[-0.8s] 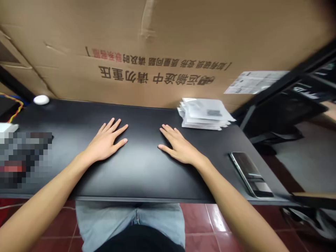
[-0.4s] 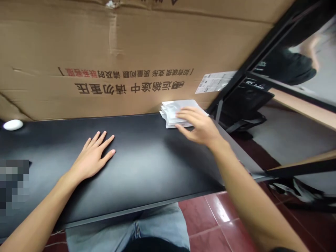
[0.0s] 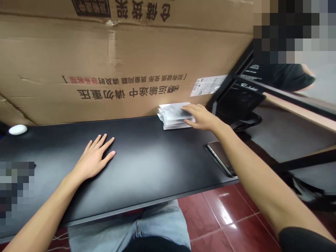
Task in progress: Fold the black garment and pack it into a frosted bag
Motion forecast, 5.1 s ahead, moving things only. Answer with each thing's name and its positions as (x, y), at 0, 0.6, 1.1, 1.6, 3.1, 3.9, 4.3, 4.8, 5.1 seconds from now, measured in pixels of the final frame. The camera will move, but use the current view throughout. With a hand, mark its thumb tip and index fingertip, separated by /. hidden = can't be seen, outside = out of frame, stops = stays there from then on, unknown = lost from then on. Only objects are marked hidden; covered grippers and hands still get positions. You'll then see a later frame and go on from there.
frosted plastic zip bag: (176, 111) (173, 104) (131, 149) (133, 150) (136, 151) (134, 151) (134, 150) (111, 143) (101, 139)
black fabric balaclava: hidden hidden hidden hidden hidden hidden (128, 163) (151, 162) (150, 162)
left hand: (113, 152)/(114, 138) (113, 151)/(113, 137) (115, 156)/(116, 138) (117, 151)/(115, 134) (117, 173)/(119, 163) (130, 161)/(129, 162) (120, 152)/(115, 146) (99, 143)/(98, 132) (115, 144)/(115, 134)
right hand: (185, 120)/(181, 109) (181, 110)/(178, 102) (148, 159)/(136, 150) (157, 154)/(152, 155) (158, 155)/(155, 157) (132, 163)/(126, 152) (138, 158)/(127, 151) (167, 159)/(153, 164) (161, 171)/(151, 163)

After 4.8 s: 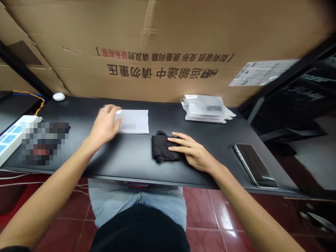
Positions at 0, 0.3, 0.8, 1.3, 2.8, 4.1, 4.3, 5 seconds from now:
frosted plastic zip bag: (131, 121) (123, 115) (108, 107) stops
black fabric balaclava: (166, 147) (165, 146) (165, 144) (169, 140) (148, 137) (142, 143) (141, 147) (143, 150)
left hand: (120, 118)/(121, 109) (134, 123)/(135, 114) (116, 113)/(119, 105) (166, 150)/(165, 136) (118, 131)/(118, 126) (105, 161)/(110, 160) (101, 167)/(105, 168) (129, 142)/(137, 140)
right hand: (184, 148)/(168, 149) (175, 157)/(167, 148) (173, 156)/(167, 146) (183, 142)/(178, 133) (176, 144)/(174, 147) (187, 165)/(180, 166) (186, 173)/(180, 172) (175, 145)/(168, 140)

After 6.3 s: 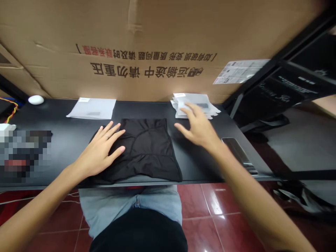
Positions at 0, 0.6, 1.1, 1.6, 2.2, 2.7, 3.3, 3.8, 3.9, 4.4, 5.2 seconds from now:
frosted plastic zip bag: (193, 103) (185, 97) (140, 138) (143, 142) (141, 142) (146, 141) (146, 142) (145, 141) (146, 141) (146, 142) (133, 128)
black fabric balaclava: hidden hidden hidden hidden hidden hidden hidden hidden (150, 151) (152, 154) (155, 160)
left hand: (123, 148)/(125, 131) (117, 150)/(121, 136) (128, 151)/(132, 152) (126, 157)/(127, 154) (167, 148)/(167, 153) (124, 155)/(121, 161) (134, 153)/(129, 153) (136, 149)/(132, 152) (138, 147)/(133, 149) (132, 144)/(127, 139) (116, 121)/(116, 116)
right hand: (176, 125)/(177, 108) (190, 105)/(188, 98) (146, 147)/(139, 142) (171, 151)/(166, 151) (173, 150)/(168, 152) (172, 149)/(168, 152) (172, 149)/(170, 153) (172, 152)/(168, 150) (170, 156)/(166, 149) (147, 154)/(140, 149) (165, 174)/(158, 180)

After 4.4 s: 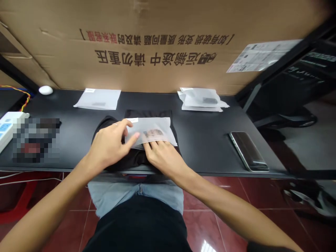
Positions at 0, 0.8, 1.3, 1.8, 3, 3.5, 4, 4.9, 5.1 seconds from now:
frosted plastic zip bag: (150, 131) (137, 116) (114, 95) (100, 98) (97, 99) stops
black fabric balaclava: (155, 143) (159, 148) (169, 134) (168, 135) (164, 135) (162, 132) (151, 131) (138, 132) (138, 133)
left hand: (136, 133)/(132, 128) (120, 110)/(120, 105) (101, 96)/(98, 86) (84, 97)/(82, 91) (165, 146)/(165, 131) (148, 136)/(155, 119) (140, 137)/(138, 121) (108, 128)/(109, 117) (106, 126)/(108, 124)
right hand: (151, 144)/(145, 139) (168, 163)/(161, 168) (186, 136)/(177, 136) (185, 136)/(174, 136) (182, 139)/(175, 138) (174, 144)/(172, 142) (174, 143)/(172, 142) (173, 130)/(172, 124) (177, 126)/(177, 127)

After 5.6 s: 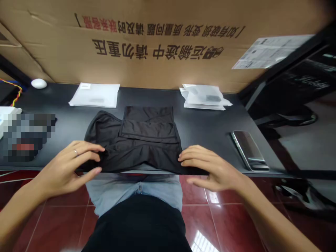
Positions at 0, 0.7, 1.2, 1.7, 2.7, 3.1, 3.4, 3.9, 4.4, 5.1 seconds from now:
frosted plastic zip bag: (203, 95) (203, 95) (203, 95) (203, 95) (203, 95) (203, 88) (162, 106) (150, 127) (151, 125) (159, 125)
black fabric balaclava: (139, 142) (140, 140) (143, 138) (140, 135) (139, 139) stops
left hand: (97, 165)/(101, 159) (125, 112)/(127, 110) (135, 117)/(129, 103) (120, 158)/(107, 125) (113, 134)/(109, 115) (113, 134)/(110, 116) (121, 136)/(118, 115) (143, 144)/(144, 136) (173, 136)/(171, 138) (131, 136)/(130, 138)
right hand: (185, 173)/(181, 165) (180, 105)/(180, 107) (167, 107)/(169, 100) (160, 165)/(162, 126) (198, 111)/(202, 92) (211, 95)/(210, 90) (176, 115)/(168, 110) (171, 139)/(161, 135) (181, 139)/(176, 141) (185, 135)/(181, 136)

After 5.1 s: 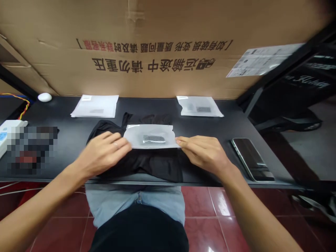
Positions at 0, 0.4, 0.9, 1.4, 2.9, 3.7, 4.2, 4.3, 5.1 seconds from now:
frosted plastic zip bag: (151, 137) (147, 141) (154, 139) (149, 138) (95, 107) stops
black fabric balaclava: hidden hidden (153, 143) hidden (166, 136) (162, 140) (162, 137) (153, 135) (132, 137)
left hand: (127, 146)/(126, 148) (135, 152)/(134, 146) (142, 134)/(142, 136) (132, 132)/(128, 128) (113, 112)/(103, 100) (153, 135)/(151, 119) (152, 141)/(157, 124) (138, 141)/(139, 120) (104, 133)/(99, 120)
right hand: (181, 144)/(176, 145) (180, 145)/(175, 145) (164, 158)/(150, 154) (153, 148)/(145, 144) (185, 136)/(173, 136) (180, 144)/(177, 140) (177, 145)/(173, 140) (176, 147)/(171, 142) (176, 147)/(171, 144)

